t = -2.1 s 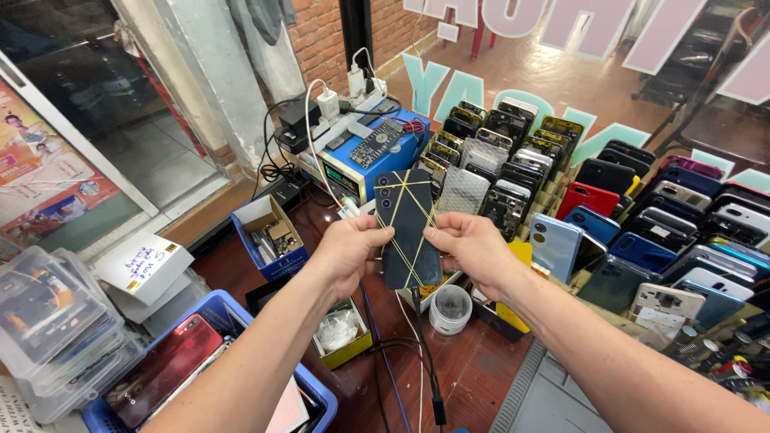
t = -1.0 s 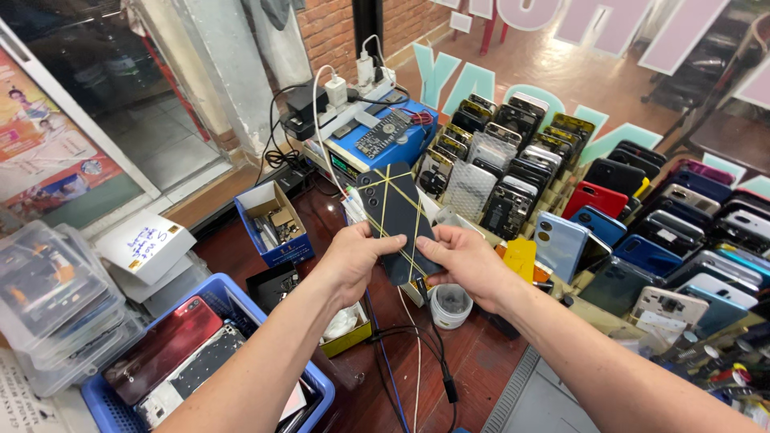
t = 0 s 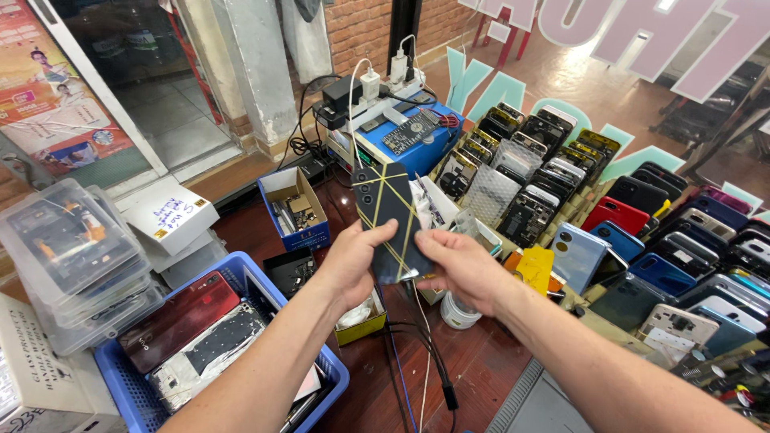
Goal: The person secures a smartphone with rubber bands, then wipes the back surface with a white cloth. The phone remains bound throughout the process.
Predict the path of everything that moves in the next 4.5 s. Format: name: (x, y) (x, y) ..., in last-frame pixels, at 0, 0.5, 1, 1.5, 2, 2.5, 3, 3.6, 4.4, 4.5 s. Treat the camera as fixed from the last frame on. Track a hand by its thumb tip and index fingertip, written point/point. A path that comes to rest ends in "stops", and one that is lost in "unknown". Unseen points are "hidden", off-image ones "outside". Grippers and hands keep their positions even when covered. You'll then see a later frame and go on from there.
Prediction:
dark smartphone bound with rubber bands: (391, 223) (376, 225) (363, 226) (369, 223) (411, 206) (405, 202) stops
yellow rubber band: hidden hidden hidden (427, 249) (434, 220) hidden hidden hidden hidden hidden
left hand: (393, 221)/(400, 216) (378, 220)/(384, 216) (365, 223)/(371, 214) (356, 203)/(375, 206) (439, 202)/(396, 182) (431, 199)/(410, 188) (431, 199)/(401, 182) stops
right hand: (421, 237)/(410, 246) (450, 262)/(449, 256) (434, 274)/(430, 272) (426, 245)/(431, 244) (440, 212)/(440, 212) (434, 224)/(423, 219) stops

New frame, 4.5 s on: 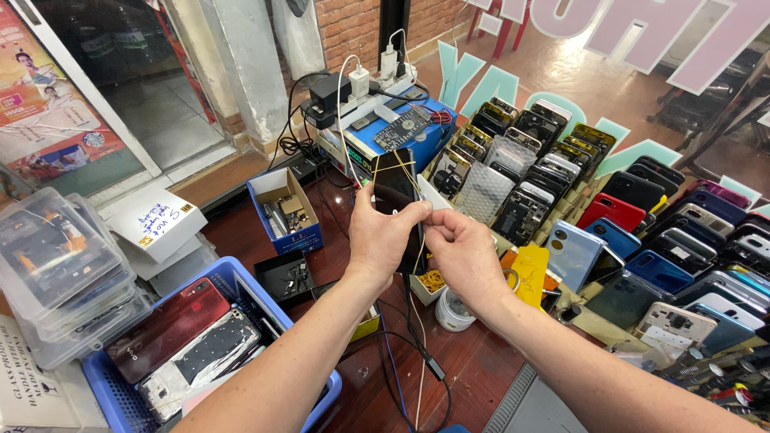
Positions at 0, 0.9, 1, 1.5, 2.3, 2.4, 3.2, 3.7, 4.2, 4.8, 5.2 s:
left hand: (425, 206)/(392, 184) (427, 204)/(410, 194) (427, 203)/(410, 195) (423, 200)/(411, 192) (419, 206)/(412, 197) (424, 208)/(410, 194) stops
right hand: (427, 230)/(415, 225) (433, 198)/(421, 189) (435, 197)/(424, 187) (433, 195)/(418, 192) (432, 205)/(421, 194) (434, 207)/(423, 196) (439, 210)/(433, 198) (437, 208)/(430, 204) stops

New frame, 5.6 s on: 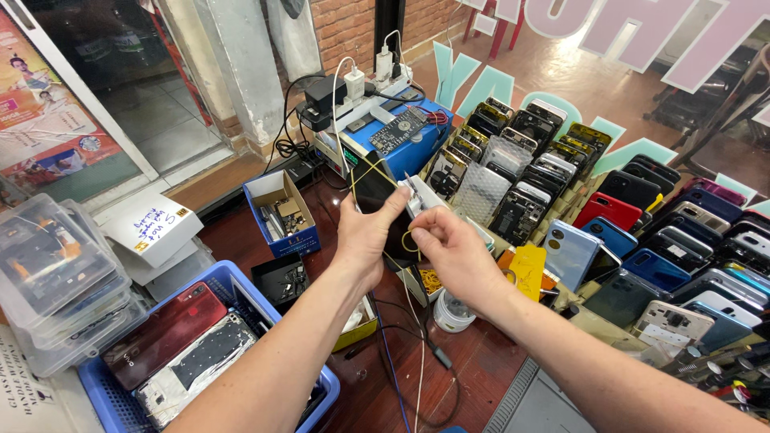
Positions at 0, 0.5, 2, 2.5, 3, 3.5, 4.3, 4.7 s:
dark smartphone bound with rubber bands: (383, 207) (400, 211) (417, 268) (399, 237) (377, 208) (408, 265) (430, 220) (422, 211)
yellow rubber band: (411, 241) (431, 231) (447, 228) (429, 237) (410, 236) (425, 230) (434, 216) (425, 211)
left hand: (404, 189)/(387, 189) (396, 222)/(399, 215) (415, 272)/(429, 258) (390, 226)/(405, 225) (372, 187)/(387, 199) (409, 249)/(424, 251) (403, 209)/(426, 200) (393, 209)/(420, 198)
right hand: (418, 229)/(416, 228) (436, 221)/(431, 221) (483, 181)/(444, 193) (464, 252)/(454, 278) (461, 250)/(455, 282) (470, 192)/(443, 168) (463, 232)/(463, 223) (446, 226)/(456, 208)

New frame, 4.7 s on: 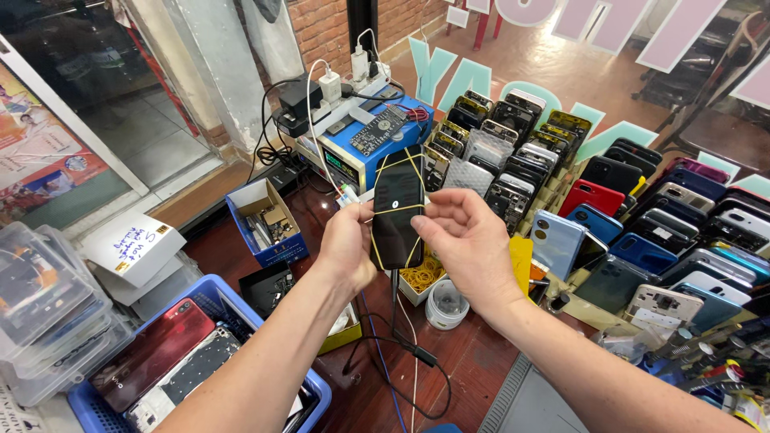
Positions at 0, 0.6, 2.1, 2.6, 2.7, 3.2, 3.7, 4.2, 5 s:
dark smartphone bound with rubber bands: (398, 209) (394, 205) (332, 298) (348, 293) (343, 289) (354, 281) (402, 283) (388, 271) (390, 290)
black multi-head charging cable: (423, 356) (423, 356) (461, 306) (463, 355) stops
yellow rubber band: (401, 209) (398, 205) (343, 304) (353, 284) (348, 281) (357, 275) (402, 277) (393, 261) (397, 277)
yellow rubber band: hidden hidden hidden hidden hidden (405, 243) (419, 225) (438, 213) (412, 222)
left hand: (370, 209)/(396, 196) (369, 202)/(383, 193) (363, 285)/(367, 274) (347, 247)/(352, 253) (341, 243)/(347, 249) (356, 236)/(366, 241) (423, 236)/(427, 229) (401, 215)/(407, 218) (409, 231)/(411, 234)
right hand: (421, 222)/(430, 204) (416, 232)/(415, 220) (464, 247)/(466, 253) (420, 278)/(420, 266) (420, 281)/(422, 273) (409, 237)/(412, 236) (432, 217)/(429, 223) (502, 197)/(487, 195) (429, 208)/(420, 201)

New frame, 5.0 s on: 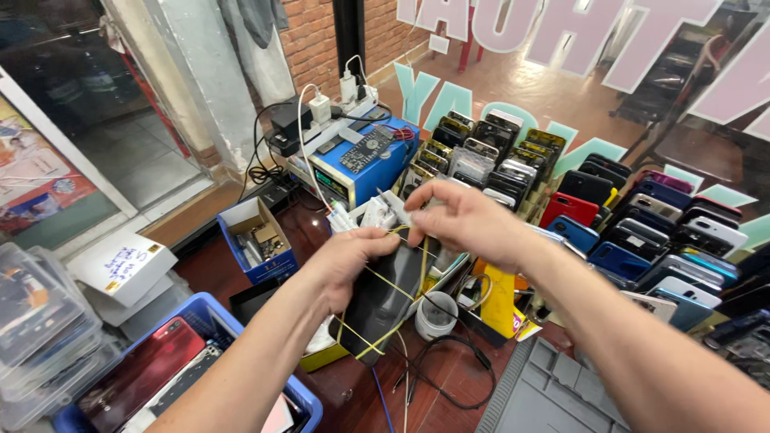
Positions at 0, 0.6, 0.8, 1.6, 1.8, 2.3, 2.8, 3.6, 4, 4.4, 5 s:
dark smartphone bound with rubber bands: (383, 295) (398, 269) (419, 253) (427, 250) (425, 253) (403, 241) (408, 231) (411, 235) (415, 238) (417, 238) (414, 247)
yellow rubber band: (389, 283) (401, 259) (419, 246) (427, 251) (425, 255) (417, 244) (409, 234) (412, 236) (416, 234) (418, 233) (414, 243)
yellow rubber band: (401, 230) (407, 216) (421, 204) (423, 213) (422, 219) (418, 248) (415, 276) (418, 276) (423, 273) (420, 274) (418, 282)
left hand: (398, 238)/(401, 242) (390, 215)/(397, 221) (395, 206)/(409, 195) (393, 208)/(411, 221) (407, 221)/(415, 229) (391, 243)/(406, 246) (399, 250)/(409, 247) (397, 248)/(406, 239) (386, 237)/(406, 235) (388, 235)/(411, 236) (385, 245)/(405, 245)
right hand: (415, 216)/(407, 210) (434, 223)/(433, 200) (447, 209)/(436, 191) (448, 214)/(440, 205) (446, 216)/(438, 210) (439, 257)/(429, 231) (435, 257)/(425, 258) (438, 255)/(428, 246) (441, 259)/(434, 227) (443, 261)/(440, 233) (438, 270)/(436, 243)

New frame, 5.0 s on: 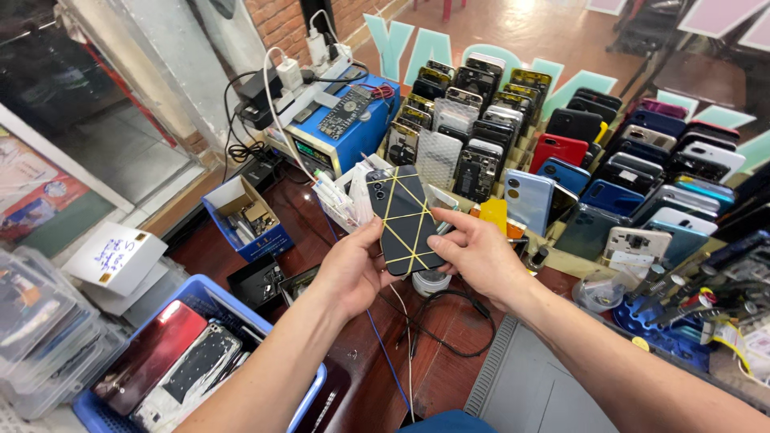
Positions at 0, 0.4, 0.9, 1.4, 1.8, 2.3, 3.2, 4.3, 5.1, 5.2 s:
dark smartphone bound with rubber bands: (405, 220) (405, 221) (391, 208) (414, 223) (422, 223) (426, 222) (425, 225) (416, 226) stops
yellow rubber band: (405, 215) (406, 216) (390, 204) (414, 219) (422, 221) (426, 220) (424, 221) (416, 223) stops
yellow rubber band: (411, 256) (414, 257) (401, 247) (420, 259) (428, 260) (432, 258) (430, 260) (422, 259) (417, 261) (415, 260)
small yellow cardboard box: (298, 287) (298, 287) (298, 287) (298, 287) (302, 321) (315, 306) (315, 325) stops
clear plastic bag of white wipes: (326, 316) (326, 316) (326, 316) (330, 304) (311, 297) (322, 272) (333, 312) (311, 255) (336, 273) (336, 273)
left hand: (375, 219)/(396, 219) (376, 222)/(398, 222) (359, 206)/(367, 199) (319, 304)/(312, 288) (295, 289)/(295, 281) (304, 253)/(307, 240) (321, 311)/(324, 291) (293, 254)/(287, 241) (326, 332)/(326, 332) (325, 329)/(325, 328)
right hand: (431, 243)/(429, 214) (434, 240)/(429, 214) (422, 230)/(416, 201) (436, 238)/(430, 248) (444, 239)/(436, 249) (452, 239)/(443, 248) (446, 239)/(439, 249) (440, 239)/(434, 248) (434, 240)/(430, 249) (434, 240)/(428, 249)

